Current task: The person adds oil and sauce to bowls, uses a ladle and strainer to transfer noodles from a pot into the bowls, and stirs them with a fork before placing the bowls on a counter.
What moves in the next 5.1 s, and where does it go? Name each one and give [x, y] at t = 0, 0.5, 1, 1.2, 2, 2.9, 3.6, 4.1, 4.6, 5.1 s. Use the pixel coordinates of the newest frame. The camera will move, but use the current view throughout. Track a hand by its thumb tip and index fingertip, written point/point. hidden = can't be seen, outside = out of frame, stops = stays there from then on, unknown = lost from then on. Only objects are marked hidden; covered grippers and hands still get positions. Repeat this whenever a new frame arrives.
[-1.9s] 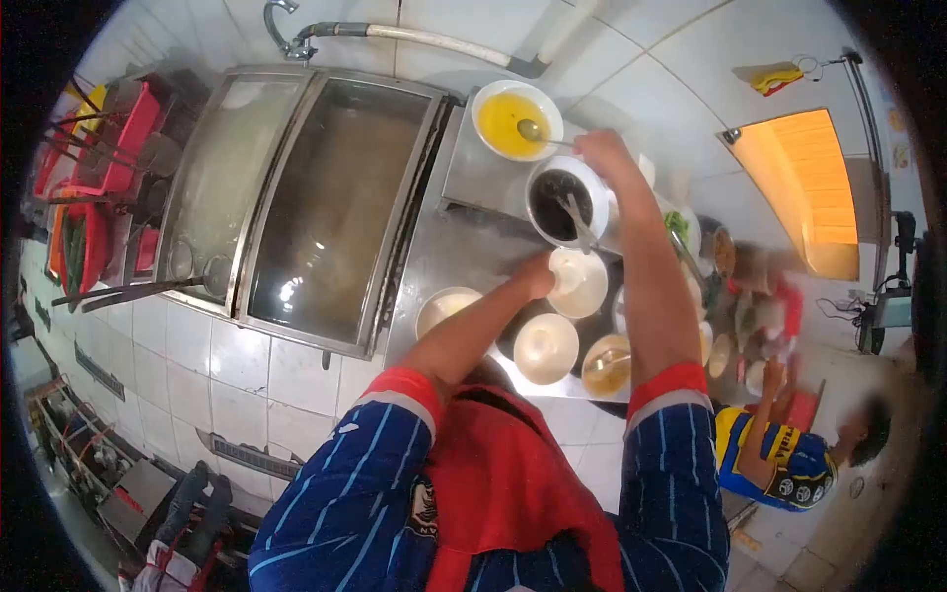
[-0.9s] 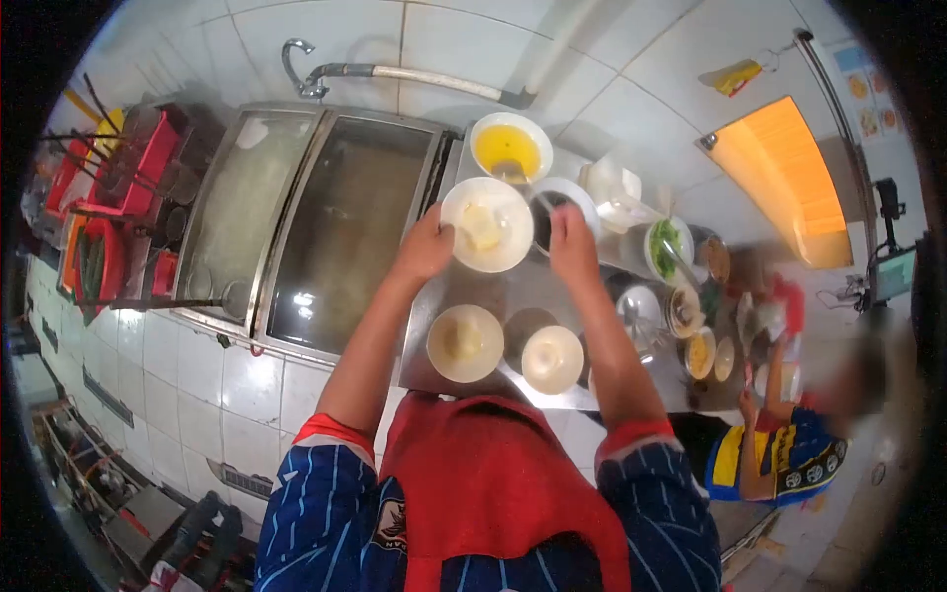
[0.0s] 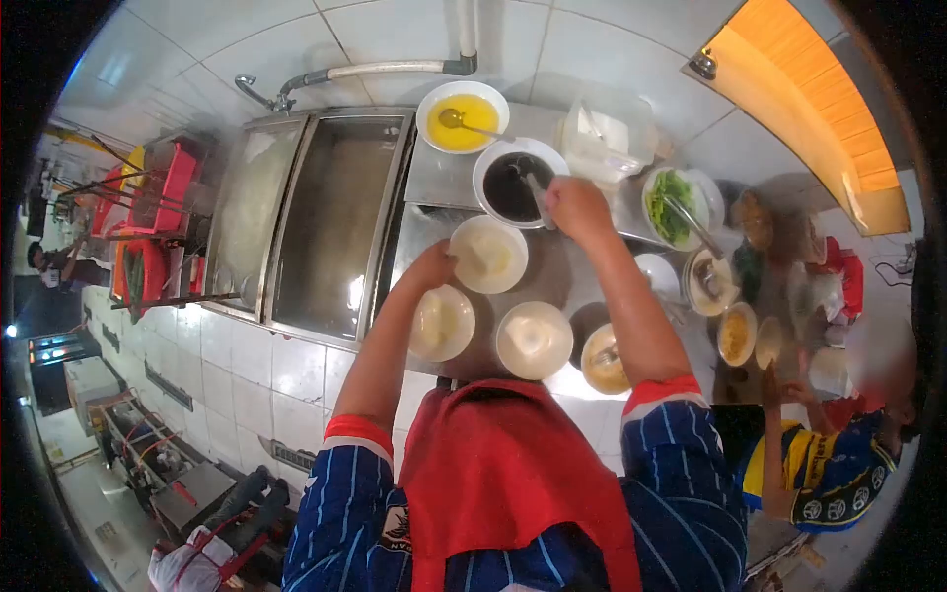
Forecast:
white bowl: [488, 255] [475, 256] [469, 257] [472, 258] [508, 261] stops
white bowl: [440, 323] [440, 323] [440, 323] [440, 323] [437, 321] [507, 221] [440, 325] stops
metal sauce spoon: [530, 181] [519, 195] [509, 237] [518, 226] [535, 173] [535, 219] [530, 184] stops
small seasoning spoon: [592, 121] [592, 121] [592, 121] [592, 121] hidden hidden [592, 111] [611, 125] [608, 144] [610, 122]
left hand: [456, 260]/[459, 247] [433, 259]/[435, 244] [424, 261]/[430, 252] [429, 260]/[437, 248] [427, 293]/[415, 275] [462, 232]/[466, 219] [408, 334]/[406, 322] [411, 331]/[403, 316] [416, 305]/[413, 294] [408, 357]/[404, 355]
right hand: [547, 198]/[554, 200] [553, 192]/[552, 195] [544, 253]/[548, 254] [554, 242]/[556, 240] [554, 182]/[560, 184] [566, 240]/[576, 237] [597, 104]/[606, 106] [621, 123]/[621, 121] [617, 130]/[621, 128] [630, 120]/[625, 123]

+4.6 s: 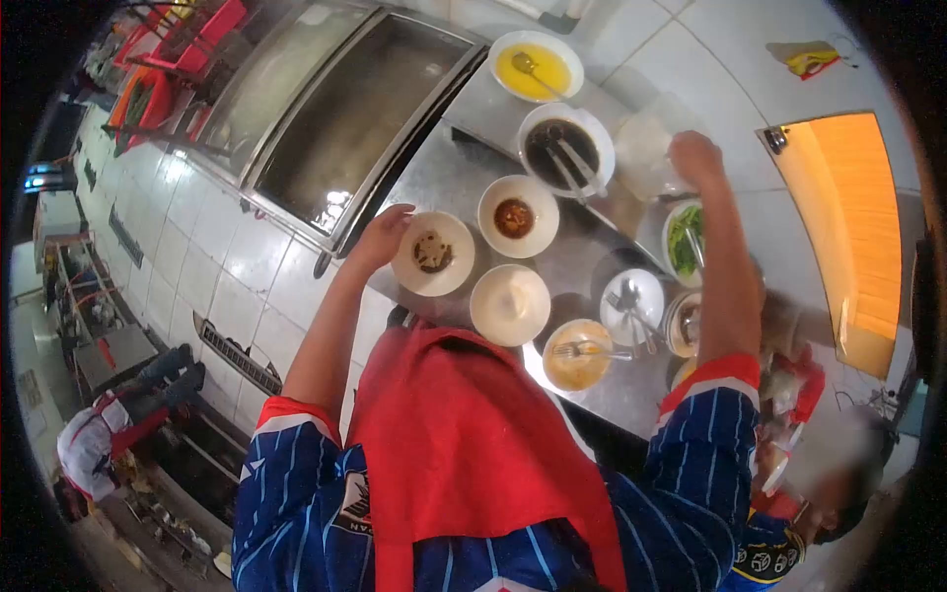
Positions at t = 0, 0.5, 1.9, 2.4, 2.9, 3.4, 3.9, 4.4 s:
small seasoning spoon: [664, 155] [678, 137] [672, 154] [690, 152] [536, 240] [661, 159] [704, 167] [658, 199]
left hand: [409, 222]/[409, 211] [377, 274]/[373, 270] [330, 358]/[316, 344] [325, 360]/[319, 358] [315, 343]/[314, 331] [313, 350]/[314, 343] [312, 377]/[309, 372] [310, 349]/[307, 343]
right hand: [676, 148]/[679, 149] [696, 145]/[689, 146] [689, 154]/[692, 156] [708, 158]/[702, 161] [553, 251]/[556, 254] [677, 145]/[682, 148] [723, 181]/[718, 175] [667, 225]/[666, 222]

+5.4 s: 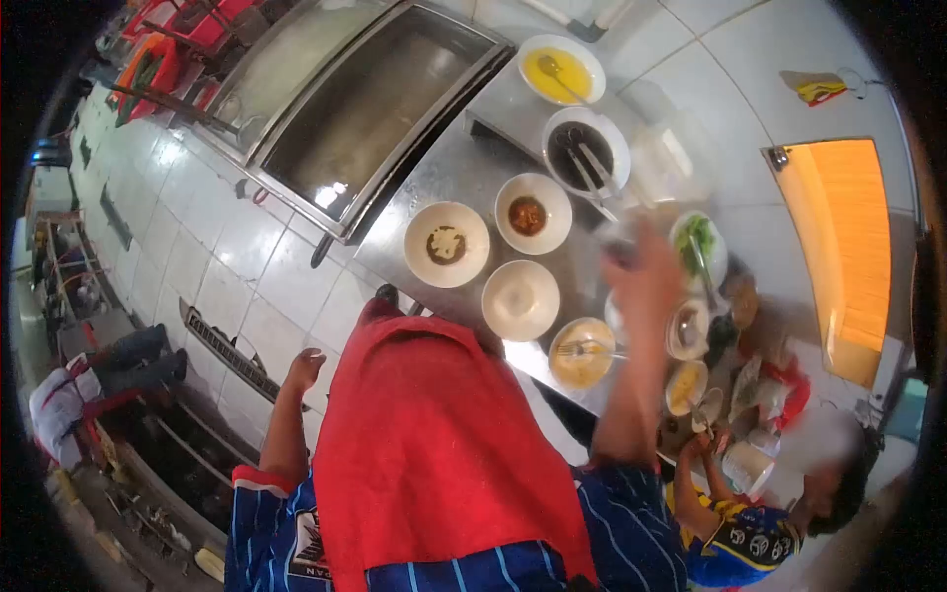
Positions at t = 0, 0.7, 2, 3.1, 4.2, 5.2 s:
small seasoning shaker: [620, 249] [509, 244] [714, 192] hidden hidden hidden
long metal fork: hidden hidden hidden hidden [140, 176] [230, 107]
left hand: [320, 357]/[315, 352] [287, 360]/[289, 361] [359, 365]/[359, 359] [262, 481]/[254, 468] [115, 125]/[122, 102] [181, 48]/[175, 66]
right hand: [614, 256]/[642, 225] [497, 263]/[523, 229] [701, 190]/[723, 193] [272, 370]/[283, 359] [134, 193]/[141, 193] [236, 97]/[238, 101]

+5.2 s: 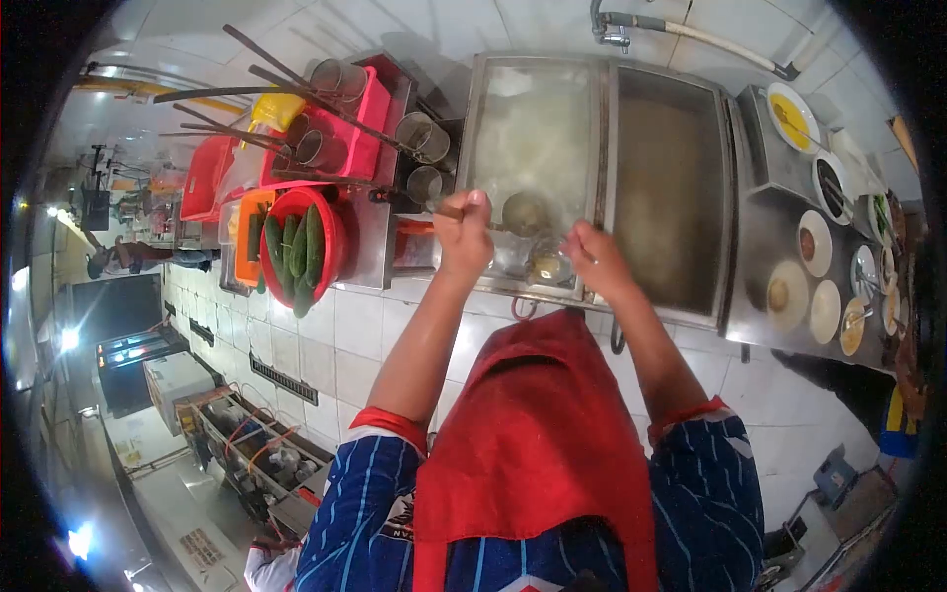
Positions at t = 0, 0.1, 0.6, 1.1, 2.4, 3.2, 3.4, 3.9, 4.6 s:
wooden-handled noodle strainer: [524, 215] [525, 214] [526, 211] [524, 213] [525, 211] [521, 206] [526, 208] [540, 211] [549, 207]
long metal fork: [570, 249] [575, 244] [579, 259] [588, 252] [594, 247] [606, 250] [600, 254] [580, 245] [575, 257]
left hand: [480, 191]/[474, 219] [482, 193]/[474, 222] [489, 195]/[482, 224] [495, 195]/[484, 225] [514, 182]/[495, 210] [500, 169]/[478, 203] [496, 162]/[486, 193] [497, 169]/[496, 193] [477, 181]/[468, 209]
right hand: [574, 234]/[576, 238] [578, 237]/[578, 240] [594, 248]/[588, 252] [606, 256]/[596, 258] [605, 253]/[598, 255] [642, 264]/[633, 263] [611, 260]/[607, 259] [586, 235]/[591, 236] [585, 251]/[582, 255]

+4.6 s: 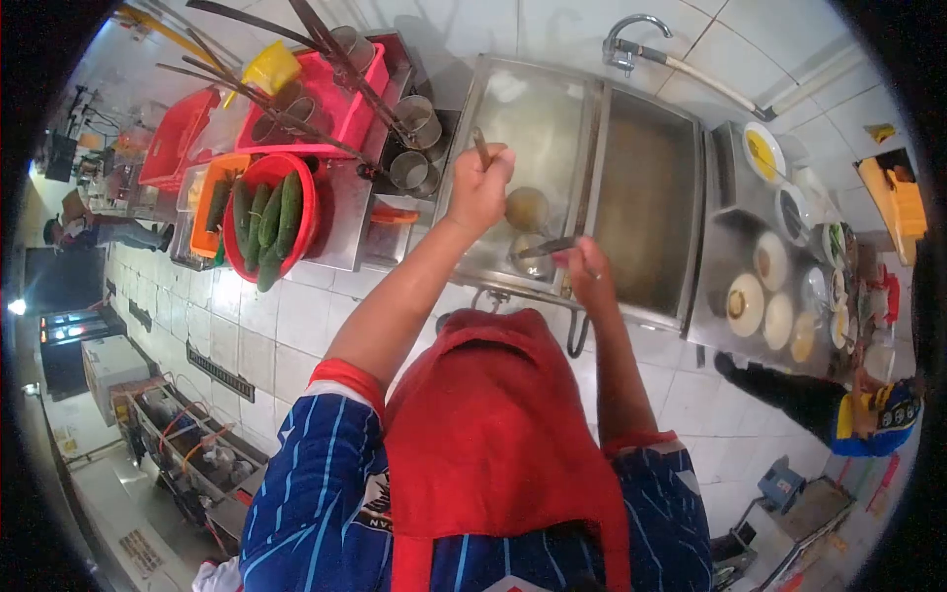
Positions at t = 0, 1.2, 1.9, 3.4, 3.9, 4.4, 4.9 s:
wooden-handled noodle strainer: [525, 209] [604, 210] [582, 215] [596, 206] [555, 221] [564, 221] [608, 204]
long metal fork: [567, 249] [594, 250] [580, 247] [635, 315] [607, 271] [573, 254] [609, 285]
left hand: [508, 155]/[494, 180] [550, 143]/[518, 167] [542, 139]/[532, 159] [553, 101]/[516, 134] [551, 129]/[541, 146] [538, 126]/[528, 160] [592, 126]/[554, 165]
right hand: [577, 243]/[573, 247] [623, 266]/[613, 263] [583, 248]/[586, 247] [644, 331]/[634, 323] [615, 280]/[611, 284] [583, 257]/[584, 258] [619, 316]/[617, 307]

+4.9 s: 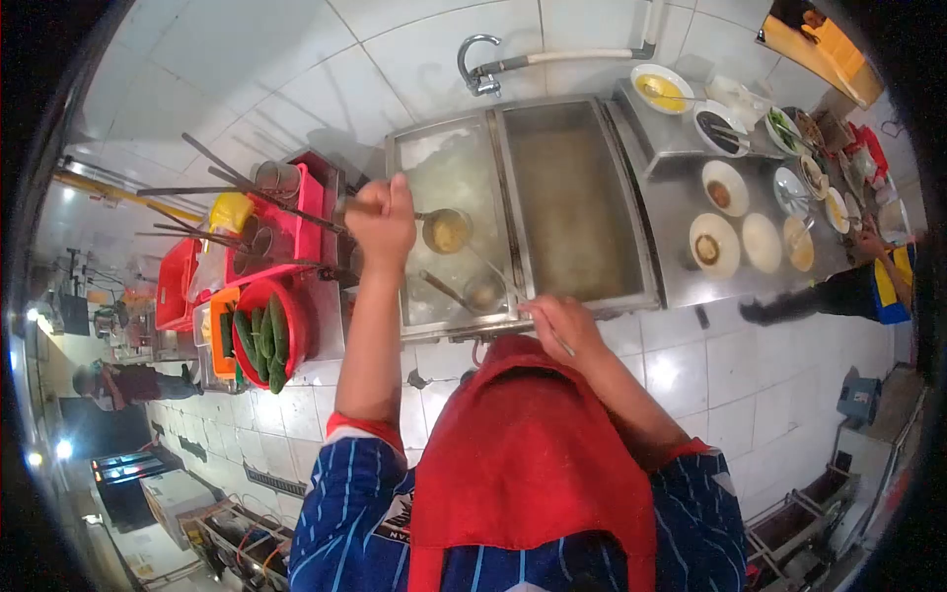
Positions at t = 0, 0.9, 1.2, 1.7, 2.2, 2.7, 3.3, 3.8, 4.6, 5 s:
wooden-handled noodle strainer: [447, 231] [418, 254] [413, 255] [511, 220] [680, 267] [649, 276] [612, 280] [582, 205] [474, 250] [493, 259]
long metal fork: [513, 293] [553, 338] [565, 387] [666, 328] [694, 291] [652, 298] [635, 306] [630, 307] hidden hidden
left hand: [400, 181]/[387, 224] [357, 187]/[355, 218] [364, 172]/[363, 196] [426, 56]/[398, 107] [659, 209]/[646, 245] [637, 224]/[628, 256] [609, 217]/[601, 237] [598, 195]/[584, 210] [589, 357]/[566, 347] [604, 345]/[589, 338]
right hand: [535, 317]/[530, 310] [569, 371]/[564, 361] [578, 406]/[570, 395] [700, 360]/[686, 357] [713, 301]/[712, 302] [652, 297]/[655, 293] [634, 298]/[640, 299] [639, 325]/[635, 329] [495, 335]/[499, 331] [497, 332]/[500, 324]

